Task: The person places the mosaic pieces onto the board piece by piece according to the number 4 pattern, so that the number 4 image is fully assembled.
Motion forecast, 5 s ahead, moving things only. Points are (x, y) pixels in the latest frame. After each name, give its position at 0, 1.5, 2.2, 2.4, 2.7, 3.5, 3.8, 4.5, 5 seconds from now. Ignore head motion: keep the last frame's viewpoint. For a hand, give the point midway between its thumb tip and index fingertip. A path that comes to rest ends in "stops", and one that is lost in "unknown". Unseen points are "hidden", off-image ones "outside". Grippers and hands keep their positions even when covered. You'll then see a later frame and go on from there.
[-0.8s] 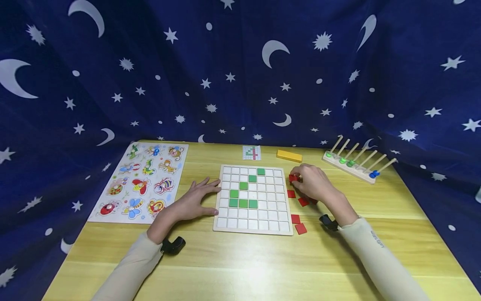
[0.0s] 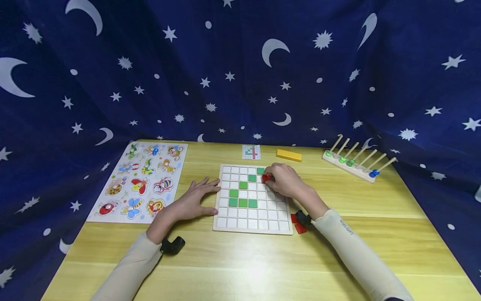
red square mosaic tile: (297, 179) (297, 179) (297, 179) (297, 179) (296, 178) (271, 182) (265, 184) (261, 186) (261, 187)
right hand: (270, 180) (287, 180) (303, 180) (304, 180) (302, 180) (276, 185) (271, 187) (267, 190) (280, 188)

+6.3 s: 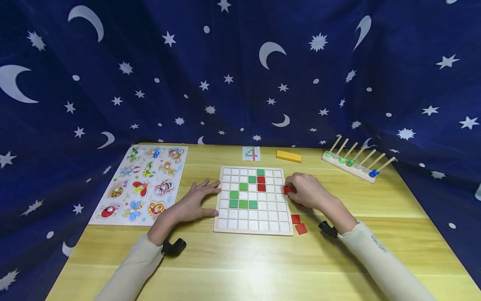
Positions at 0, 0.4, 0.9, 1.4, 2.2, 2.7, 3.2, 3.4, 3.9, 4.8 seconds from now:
red square mosaic tile: (287, 190) (275, 190) (264, 194) stops
red square mosaic tile: hidden hidden hidden hidden hidden hidden (304, 200) (303, 200) (296, 197) (271, 202)
right hand: (294, 193) (281, 193) (271, 198) (270, 200) (281, 196) (300, 196) (310, 201) (310, 202) (302, 200) (276, 205)

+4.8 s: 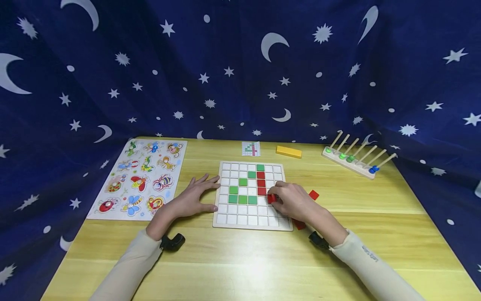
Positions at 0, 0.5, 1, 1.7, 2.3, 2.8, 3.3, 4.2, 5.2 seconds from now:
red square mosaic tile: (271, 198) (264, 200) stops
red square mosaic tile: (313, 195) (313, 195) (313, 195) (313, 195) (313, 195) (313, 195) (312, 195) (299, 193) (270, 207)
right hand: (276, 202) (269, 203) (267, 203) (279, 203) (307, 199) (320, 199) (319, 197) (305, 196) (275, 211)

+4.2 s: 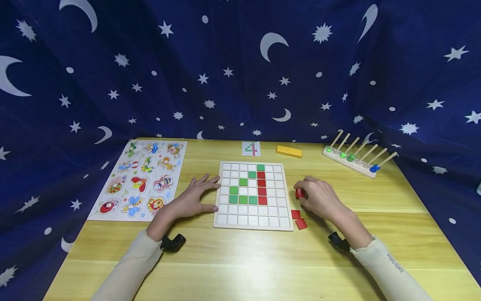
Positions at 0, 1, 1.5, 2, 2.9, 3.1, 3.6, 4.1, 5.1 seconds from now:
red square mosaic tile: (299, 193) (271, 208) (263, 210) stops
right hand: (305, 196) (276, 211) (269, 215) (267, 214) (277, 208) (286, 208) (302, 214) (299, 214) (305, 231)

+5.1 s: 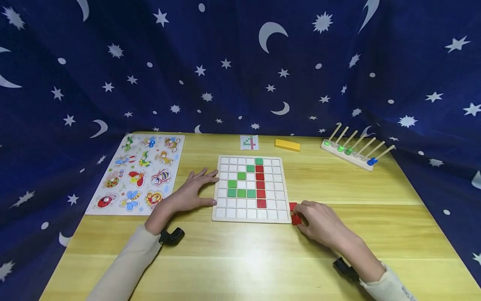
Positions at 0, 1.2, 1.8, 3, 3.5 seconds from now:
red square mosaic tile: (296, 219) (270, 213) (262, 213) stops
red square mosaic tile: (293, 207) hidden hidden (294, 204) (274, 203)
right hand: (304, 224) (277, 217) (267, 217) (302, 208) (279, 206)

